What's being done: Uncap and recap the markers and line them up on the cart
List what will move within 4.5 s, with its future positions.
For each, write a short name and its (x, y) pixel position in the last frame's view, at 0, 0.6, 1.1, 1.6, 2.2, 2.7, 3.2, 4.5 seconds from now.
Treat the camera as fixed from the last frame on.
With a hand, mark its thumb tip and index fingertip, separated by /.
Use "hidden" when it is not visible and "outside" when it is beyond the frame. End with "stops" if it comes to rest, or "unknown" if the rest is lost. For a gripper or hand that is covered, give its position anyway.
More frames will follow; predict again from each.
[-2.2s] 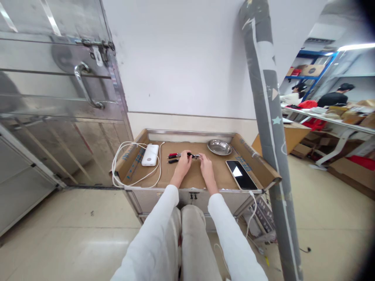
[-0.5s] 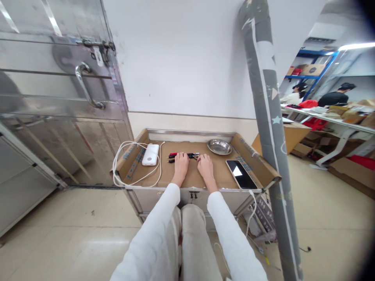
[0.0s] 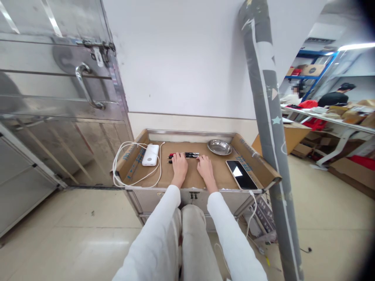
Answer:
black marker: (173, 161) (176, 159) (192, 158) (193, 156) (193, 155) (190, 154) (194, 157) (192, 159)
left hand: (183, 157)/(182, 157) (179, 159)/(178, 158) (191, 159)/(190, 157) (195, 158)/(193, 154) (190, 154)/(189, 150) (185, 154)/(185, 150) (187, 158)/(191, 155) (187, 161)/(190, 160)
right hand: (201, 162)/(197, 160) (197, 163)/(190, 159) (197, 162)/(192, 153) (198, 160)/(194, 156) (197, 161)/(193, 159) (194, 162)/(191, 159) (199, 164)/(192, 161) (200, 162)/(197, 161)

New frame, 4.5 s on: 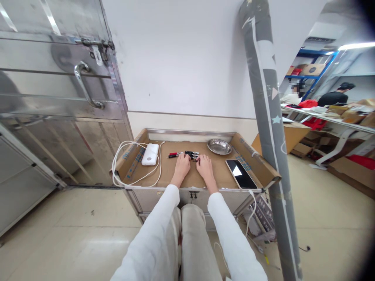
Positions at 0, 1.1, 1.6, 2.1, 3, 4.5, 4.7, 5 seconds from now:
black marker: (176, 154) (177, 154) (177, 154) (193, 156) (192, 154) (193, 159) stops
left hand: (187, 160)/(190, 160) (178, 159)/(178, 155) (178, 157)/(177, 157) (195, 159)/(194, 156) (189, 153)/(188, 149) (190, 161)/(191, 162) stops

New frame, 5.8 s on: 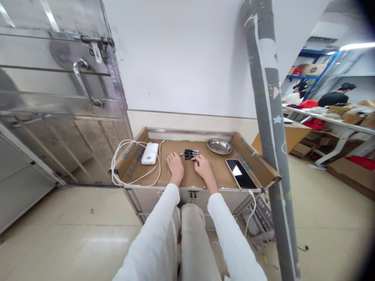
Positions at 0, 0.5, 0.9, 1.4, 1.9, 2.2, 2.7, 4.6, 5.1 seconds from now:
red marker: (176, 154) (192, 156) (192, 154) (190, 153) (195, 159) (192, 159) stops
left hand: (176, 156)/(177, 156) (194, 157)/(194, 156) (192, 155)/(191, 151) (185, 152)/(185, 149) (191, 162)/(191, 161) stops
right hand: (197, 162)/(192, 160) (198, 159)/(194, 153) (197, 159)/(193, 156) (198, 157)/(194, 155) (202, 157)/(198, 153) (196, 159)/(192, 156) (196, 161)/(193, 161) (200, 159)/(197, 160) (200, 160)/(197, 160)

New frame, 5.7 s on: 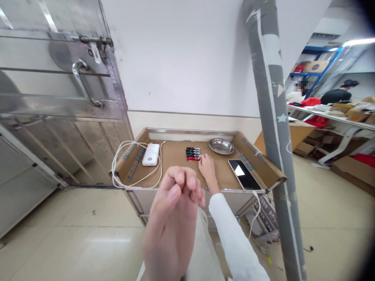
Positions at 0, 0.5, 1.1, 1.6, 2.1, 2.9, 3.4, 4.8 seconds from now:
red marker: (193, 158) (193, 158) (194, 158) (194, 158) (194, 158) (196, 159) (194, 157) (177, 155)
left hand: (169, 198)/(175, 196) (193, 164)/(192, 163) (191, 161)/(192, 160) (190, 158)/(190, 158) (192, 159)/(192, 159) (195, 163)/(194, 161) (192, 159)/(192, 158) (189, 158)/(191, 158)

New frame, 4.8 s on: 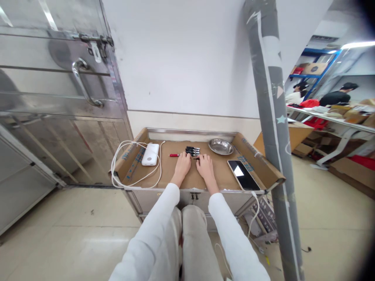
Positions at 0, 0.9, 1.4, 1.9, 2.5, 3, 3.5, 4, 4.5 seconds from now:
black marker: (194, 156) (194, 156) (194, 157) (194, 158) (196, 159) (195, 156) (191, 156) (178, 156) (177, 157)
left hand: (189, 158)/(191, 158) (189, 159)/(190, 157) (190, 159)/(190, 158) (192, 159)/(193, 160) (194, 162)/(194, 160) (192, 159)/(193, 157) (191, 158)/(192, 156) (179, 157)/(181, 156) (181, 158)/(182, 157)
right hand: (199, 161)/(198, 159) (200, 161)/(199, 160) (199, 160)/(198, 160) (197, 160)/(195, 160) (202, 158)/(201, 158) (202, 158)/(201, 157) (199, 160)/(199, 150) (200, 161)/(197, 153) (195, 159)/(191, 154)

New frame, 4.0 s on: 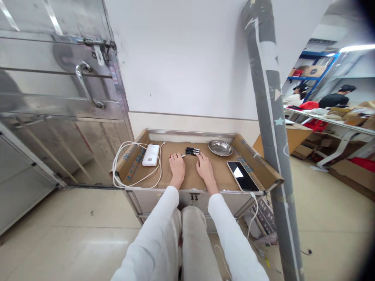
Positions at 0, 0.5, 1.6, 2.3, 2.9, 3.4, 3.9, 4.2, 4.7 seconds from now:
black marker: (193, 154) (192, 153) (194, 156) (193, 156) (196, 155) (195, 155) (191, 157) (179, 158) (177, 159)
left hand: (179, 158)/(181, 157) (181, 159)/(182, 158) (190, 157)/(190, 157) (192, 159)/(191, 159) (191, 158)/(194, 153) (192, 159)/(190, 159) (191, 159)/(190, 158) (183, 157)/(183, 156) (178, 161)/(179, 158)

